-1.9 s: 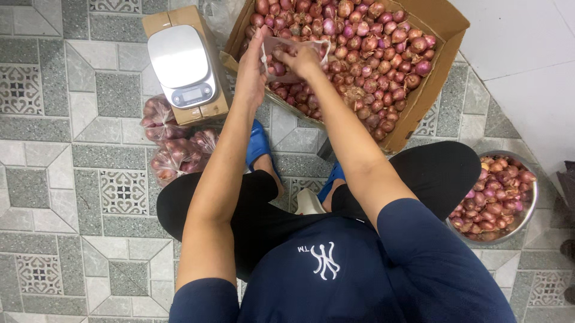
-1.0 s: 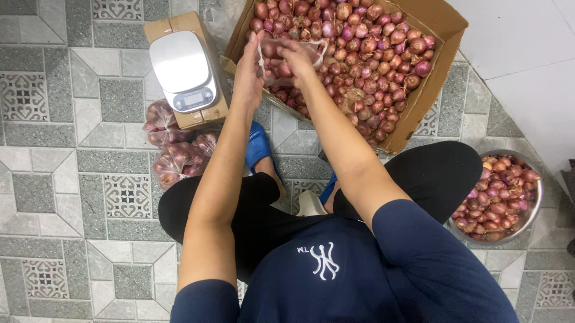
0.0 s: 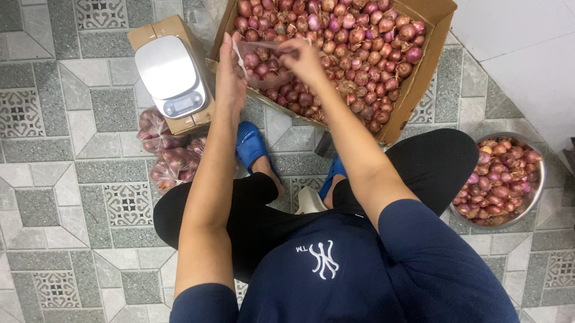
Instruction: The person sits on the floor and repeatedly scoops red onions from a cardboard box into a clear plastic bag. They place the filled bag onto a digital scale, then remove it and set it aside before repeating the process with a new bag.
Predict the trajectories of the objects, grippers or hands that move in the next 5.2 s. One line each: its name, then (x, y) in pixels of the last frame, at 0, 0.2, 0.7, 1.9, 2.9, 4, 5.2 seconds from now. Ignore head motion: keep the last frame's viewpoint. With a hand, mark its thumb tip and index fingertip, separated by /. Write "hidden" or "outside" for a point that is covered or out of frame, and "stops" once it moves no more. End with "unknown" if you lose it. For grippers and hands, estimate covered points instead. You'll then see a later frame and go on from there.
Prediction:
handful of red onions: hidden hidden (335, 69) (334, 72) (362, 63) (359, 60) (300, 57)
left hand: (224, 38)/(239, 31) (218, 40)/(233, 32) (213, 47)/(227, 39) (211, 52)/(226, 43) (214, 53)/(227, 44) (213, 53)/(226, 44) (227, 47)/(242, 38)
right hand: (278, 55)/(274, 44) (333, 27)/(330, 21) (331, 79)/(318, 69) (333, 80)/(316, 72) (357, 44)/(355, 43) (364, 33)/(355, 43) (297, 53)/(289, 38)

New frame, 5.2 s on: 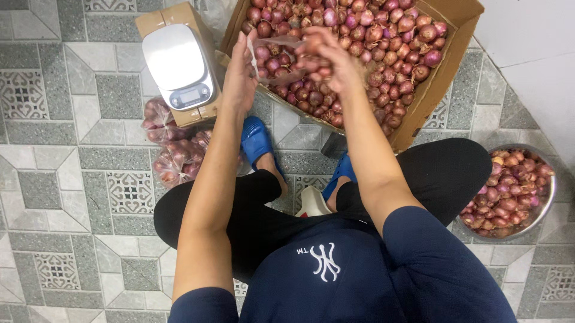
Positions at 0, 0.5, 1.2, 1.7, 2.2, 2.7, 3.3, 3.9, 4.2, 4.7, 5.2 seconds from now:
handful of red onions: (314, 54) (278, 62) (296, 60) (294, 59) (285, 62) hidden hidden hidden hidden hidden hidden
handful of red onions: hidden hidden hidden hidden hidden hidden (352, 91) (374, 73) (367, 68) (349, 81) (357, 72)
left hand: (239, 39)/(255, 30) (241, 36)/(257, 27) (242, 34)/(257, 25) (243, 30)/(259, 24) (240, 28)/(257, 21) (234, 29)/(251, 18) (230, 33)/(245, 24) (230, 40)/(241, 30) stops
right hand: (311, 49)/(304, 33) (269, 69)/(269, 58) (289, 37)/(286, 41) (288, 39)/(283, 34) (279, 55)/(279, 35) (356, 54)/(354, 52) (340, 93)/(342, 82) (365, 64)/(369, 58) (361, 51)/(355, 54) (349, 80)/(345, 75) (350, 56)/(344, 59)

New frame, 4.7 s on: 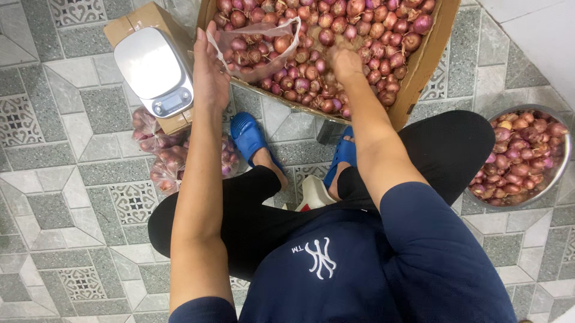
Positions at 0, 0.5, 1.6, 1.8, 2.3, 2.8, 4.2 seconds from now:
handful of red onions: (338, 57) (343, 45) (329, 55) (331, 54) (331, 57) (254, 36) (282, 35)
left hand: (197, 36)/(212, 23) (198, 35)/(213, 22) (198, 35)/(214, 22) (198, 35)/(213, 22) (201, 32)/(221, 19) (205, 28)/(224, 16) (202, 19)/(224, 7)
right hand: (337, 55)/(333, 51) (334, 29)/(328, 33) (319, 53)/(322, 45) (321, 55)/(324, 46) (317, 46)/(314, 43) (232, 30)/(240, 21) (273, 21)/(270, 8)

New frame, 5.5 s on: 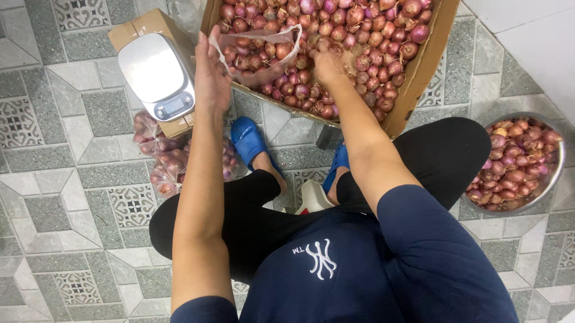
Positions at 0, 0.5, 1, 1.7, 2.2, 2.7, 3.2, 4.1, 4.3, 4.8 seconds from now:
handful of red onions: hidden (325, 64) (326, 43) (332, 62) (319, 51) (321, 61) (315, 49) (324, 47) (318, 45) (323, 47)
right hand: (320, 64)/(306, 49) (318, 64)/(313, 56) (324, 39)/(315, 32) (322, 42)/(320, 43) (310, 50)/(306, 44) (313, 61)/(315, 43) (307, 53)/(299, 42) (313, 40)/(314, 29) (303, 29)/(320, 20) (310, 44)/(312, 32)

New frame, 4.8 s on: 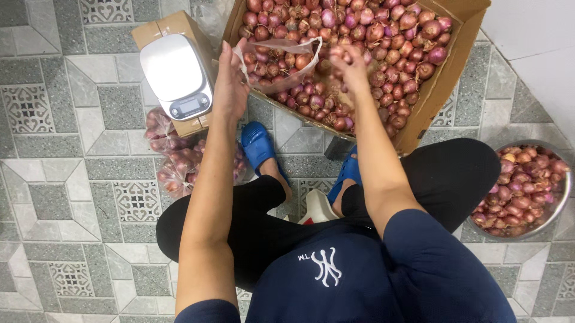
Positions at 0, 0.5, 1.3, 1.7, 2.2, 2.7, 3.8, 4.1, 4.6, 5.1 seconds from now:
handful of red onions: (341, 61) (282, 50) (288, 57) (280, 54) (293, 56) hidden hidden hidden hidden hidden
handful of red onions: hidden hidden hidden hidden hidden hidden hidden (350, 71) (325, 60) (343, 77)
left hand: (223, 48)/(246, 40) (226, 40)/(250, 33) (225, 35)/(250, 29) (226, 35)/(251, 30) (223, 34)/(251, 28) (219, 35)/(248, 28) (203, 45)/(234, 38) stops
right hand: (329, 57)/(331, 46) (270, 52)/(275, 29) (279, 31)/(273, 38) (267, 57)/(272, 40) (291, 32)/(283, 37) (287, 23)/(275, 24) (327, 68)/(321, 52) (342, 68)/(339, 54) (322, 59)/(314, 48) (334, 75)/(332, 61)

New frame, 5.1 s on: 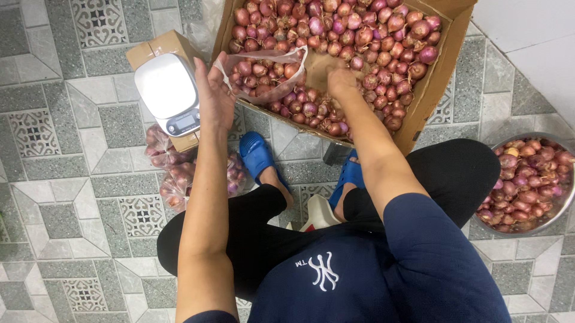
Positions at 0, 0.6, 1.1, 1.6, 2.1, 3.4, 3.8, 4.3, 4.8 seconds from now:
clear plastic bag: (264, 76) (264, 77) (262, 77) (263, 77) (263, 77) (266, 68) stops
handful of red onions: (338, 79) (322, 50) (322, 65) (327, 73) (317, 61) (283, 49) (278, 61) (288, 71) (274, 60)
left hand: (195, 62)/(227, 52) (195, 62)/(225, 53) (195, 64)/(225, 54) (197, 64)/(224, 55) (197, 65)/(225, 56) (203, 50)/(239, 42) (206, 45)/(241, 38) (205, 39)/(245, 38) (201, 33)/(241, 32)
right hand: (329, 78)/(326, 64) (316, 55)/(306, 32) (316, 66)/(308, 50) (316, 83)/(314, 55) (303, 51)/(312, 41) (266, 39)/(262, 27) (262, 56)/(251, 45) (270, 48)/(262, 40) (254, 36)/(255, 37)

